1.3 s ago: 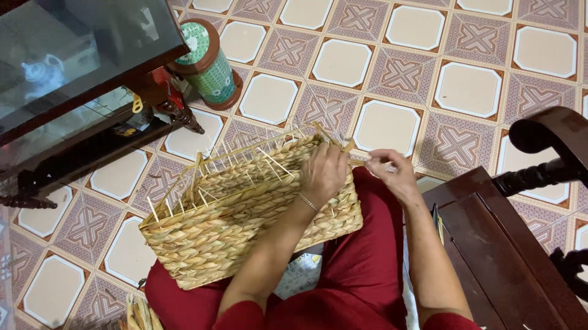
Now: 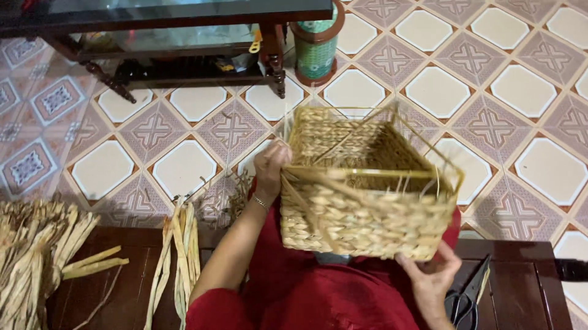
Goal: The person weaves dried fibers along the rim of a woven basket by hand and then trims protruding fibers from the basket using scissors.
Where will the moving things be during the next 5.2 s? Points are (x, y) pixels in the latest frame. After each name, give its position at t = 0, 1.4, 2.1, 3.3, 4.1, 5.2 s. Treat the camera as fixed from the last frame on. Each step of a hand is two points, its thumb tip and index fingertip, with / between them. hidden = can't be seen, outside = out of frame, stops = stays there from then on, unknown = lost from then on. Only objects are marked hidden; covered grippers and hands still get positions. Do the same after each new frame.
dried fiber strand: (345, 191) (328, 174) (331, 175) (347, 179) (344, 201) (334, 186)
left hand: (281, 148)/(284, 161) (321, 176)/(325, 167) (319, 183)/(317, 179) (335, 198)/(335, 184) (327, 195)/(322, 195) (321, 196)/(327, 193)
right hand: (401, 259)/(436, 246) (345, 185)/(344, 170) (338, 179)/(364, 186) (363, 178)/(369, 180) (348, 178)/(369, 184) (342, 189)/(347, 178)

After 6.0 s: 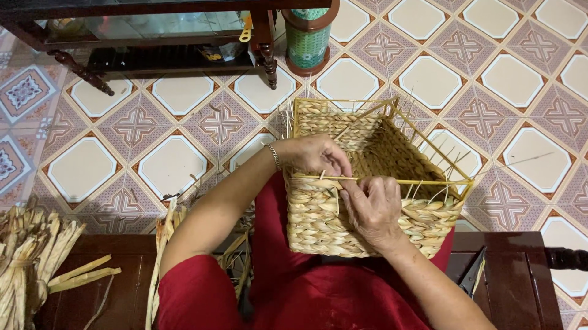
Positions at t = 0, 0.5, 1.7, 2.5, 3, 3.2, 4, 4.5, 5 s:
dried fiber strand: (342, 182) (361, 166) (360, 178) (360, 180) (364, 174) (366, 151) (346, 180) (345, 193) (347, 185)
left hand: (337, 177)/(347, 177) (363, 161)/(353, 161) (375, 141)/(379, 145) (350, 177)/(360, 169) (365, 172)/(352, 181) (360, 167)/(355, 169) (335, 171)/(333, 174) (333, 184)/(319, 181) (335, 191)/(314, 180)
right hand: (344, 190)/(344, 178) (354, 192)/(369, 188) (359, 181)/(367, 180) (367, 179)/(382, 181) (364, 175)/(380, 177) (362, 175)/(381, 175) (345, 194)/(343, 185) (340, 197)/(339, 187) (349, 192)/(345, 188)

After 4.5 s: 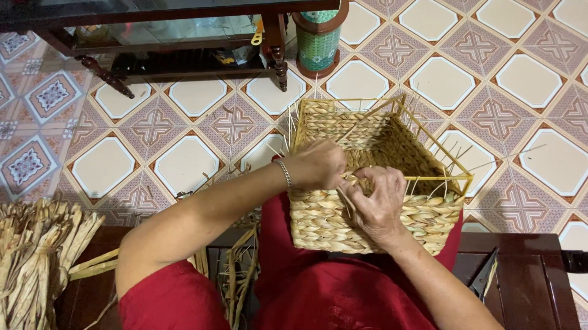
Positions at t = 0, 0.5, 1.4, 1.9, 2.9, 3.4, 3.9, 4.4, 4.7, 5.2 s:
rectangular woven basket: (375, 177) (372, 176) (381, 176) (379, 176) (373, 176) (371, 174) (389, 175) (380, 183) (370, 178) (357, 175)
large black scissors: (482, 278) (482, 278) (482, 278) (482, 278) (482, 278) (482, 278) (475, 284) (500, 295) (498, 265) (360, 193)
dried fiber strand: (347, 188) (349, 180) (355, 173) (395, 178) (379, 128) (357, 126) (367, 126) (377, 127) stops
left hand: (336, 180)/(322, 176) (338, 187)/(317, 176) (345, 163)/(338, 173) (381, 170)/(383, 172) (363, 146)/(352, 155) (341, 148)/(336, 146) (344, 136)/(344, 135) (332, 120)/(338, 119) (309, 159)/(272, 132) (304, 160)/(283, 143)
right hand: (341, 192)/(340, 182) (351, 187)/(347, 183) (358, 180)/(362, 171) (362, 179)/(369, 169) (440, 159)/(444, 142) (476, 274)/(479, 272) (460, 286)/(485, 281) (498, 287)/(488, 298) (494, 267)/(505, 226) (392, 208)/(393, 162)

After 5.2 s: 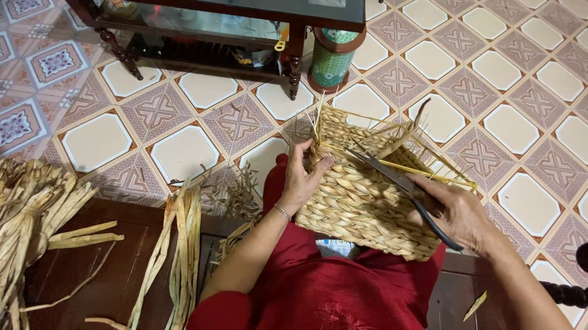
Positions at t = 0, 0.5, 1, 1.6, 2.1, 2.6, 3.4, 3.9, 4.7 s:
rectangular woven basket: (379, 183) (377, 183) (378, 181) (378, 194) (362, 165) (348, 132) (355, 129) (359, 128) (355, 131)
large black scissors: (404, 186) (396, 174) (466, 164) (409, 167) (462, 193) (411, 195) (438, 228) (393, 221) (387, 220)
left hand: (331, 161)/(312, 143) (330, 161)/(313, 142) (295, 197)/(293, 186) (287, 210)/(319, 208) (273, 201)/(293, 195) (318, 184)/(300, 165) (333, 180)/(338, 169) (345, 176)/(340, 175) (344, 177)/(339, 179)
right hand: (410, 218)/(415, 176) (395, 204)/(403, 167) (438, 191)/(462, 165) (389, 190)/(390, 161) (394, 220)/(418, 191) (378, 211)/(394, 195) (428, 254)/(393, 234) (393, 233)/(353, 237) (375, 229)/(356, 239)

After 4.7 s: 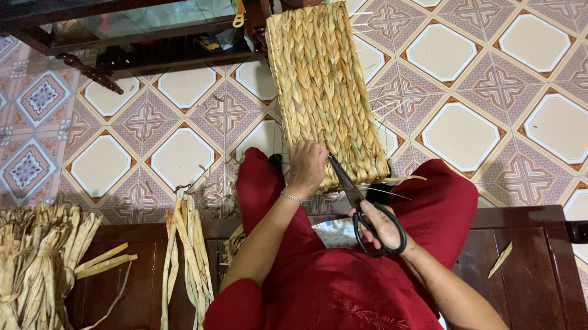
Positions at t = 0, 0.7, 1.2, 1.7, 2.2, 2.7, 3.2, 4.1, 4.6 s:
large black scissors: (356, 200) (362, 198) (364, 192) (359, 195) (364, 196) (394, 205) (380, 206) (354, 200) (415, 216)
left hand: (326, 151)/(322, 155) (294, 137)/(298, 145) (293, 168)/(290, 164) (300, 142)/(296, 137) (303, 133)/(300, 133) (324, 138)/(322, 126) (323, 144)/(319, 146) (314, 136)/(312, 138) (322, 164)/(288, 136)
right hand: (367, 200)/(352, 213) (371, 201)/(350, 202) (384, 194)/(353, 197) (380, 195)/(348, 203) (388, 196)/(351, 205) (413, 214)/(379, 211) (402, 211)/(371, 207) (373, 195)/(342, 212) (430, 228)/(405, 212)

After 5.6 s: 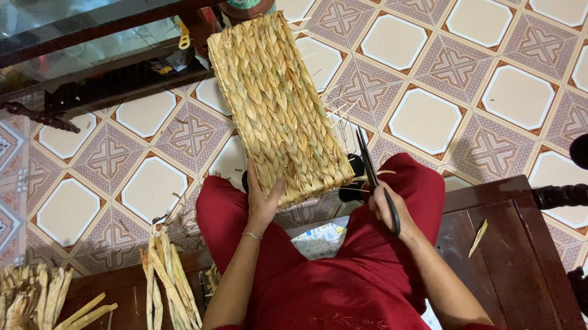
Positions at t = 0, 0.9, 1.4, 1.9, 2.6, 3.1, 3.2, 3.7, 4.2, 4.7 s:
rectangular woven basket: (280, 110) (283, 120) (282, 117) (282, 117) (284, 119) (283, 120) (283, 118) (284, 126) stops
large black scissors: (375, 182) (354, 161) (373, 183) (373, 183) (372, 183) (371, 188) (377, 183) (353, 155) (348, 150) (348, 143)
left hand: (284, 180)/(250, 159) (282, 188)/(252, 165) (284, 187)/(252, 164) (284, 187)/(252, 165) (285, 189)/(253, 167) (284, 188)/(252, 167) (285, 188)/(252, 167) (283, 196)/(254, 171) (282, 197)/(254, 172) (284, 200)/(255, 173)
right hand: (375, 190)/(368, 186) (354, 166)/(354, 166) (376, 195)/(376, 178) (370, 197)/(373, 183) (372, 198)/(375, 181) (371, 197)/(371, 188) (373, 195)/(374, 183) (356, 158)/(351, 159) (349, 157)/(347, 158) (348, 150)/(352, 143)

